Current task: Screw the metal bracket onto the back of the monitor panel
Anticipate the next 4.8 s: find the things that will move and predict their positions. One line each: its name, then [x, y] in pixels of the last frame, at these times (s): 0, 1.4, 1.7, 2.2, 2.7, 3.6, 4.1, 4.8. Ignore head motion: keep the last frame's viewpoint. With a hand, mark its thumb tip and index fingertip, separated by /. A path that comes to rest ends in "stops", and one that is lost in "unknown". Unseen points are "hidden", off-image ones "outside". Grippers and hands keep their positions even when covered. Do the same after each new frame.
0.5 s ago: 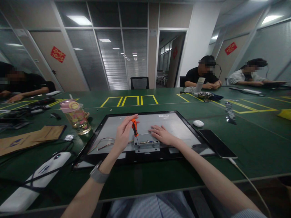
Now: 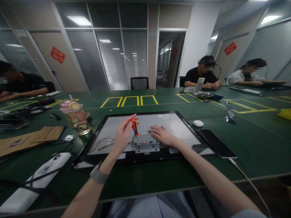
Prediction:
left hand: [132, 122]/[136, 116] [133, 123]/[138, 116] [138, 126]/[139, 120] [137, 125]/[138, 119] [135, 123]/[138, 118] [136, 125]/[137, 119] [136, 124]/[136, 119] [133, 127]/[138, 119]

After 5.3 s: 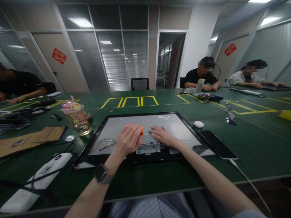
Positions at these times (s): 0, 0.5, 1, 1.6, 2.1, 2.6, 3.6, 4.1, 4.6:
orange and black screwdriver: [142, 133] [140, 133] [140, 134] [136, 131] [136, 133] [135, 132] [139, 132] [138, 132] [136, 132]
left hand: [139, 136]/[146, 127] [140, 134]/[144, 125] [138, 131]/[143, 124] [134, 121]/[137, 121] [135, 127]/[137, 119] [133, 128]/[137, 120] [137, 128]/[141, 122] [137, 126]/[141, 121] [136, 126]/[139, 121]

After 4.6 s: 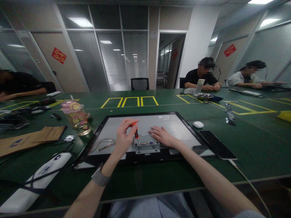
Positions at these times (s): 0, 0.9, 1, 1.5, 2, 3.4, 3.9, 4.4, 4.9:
left hand: [136, 126]/[139, 121] [136, 126]/[138, 121] [136, 126]/[139, 122] [133, 125]/[138, 121] [132, 125]/[138, 121] [129, 124]/[135, 121] [131, 124]/[136, 120] [133, 125]/[138, 121] [135, 125]/[138, 121]

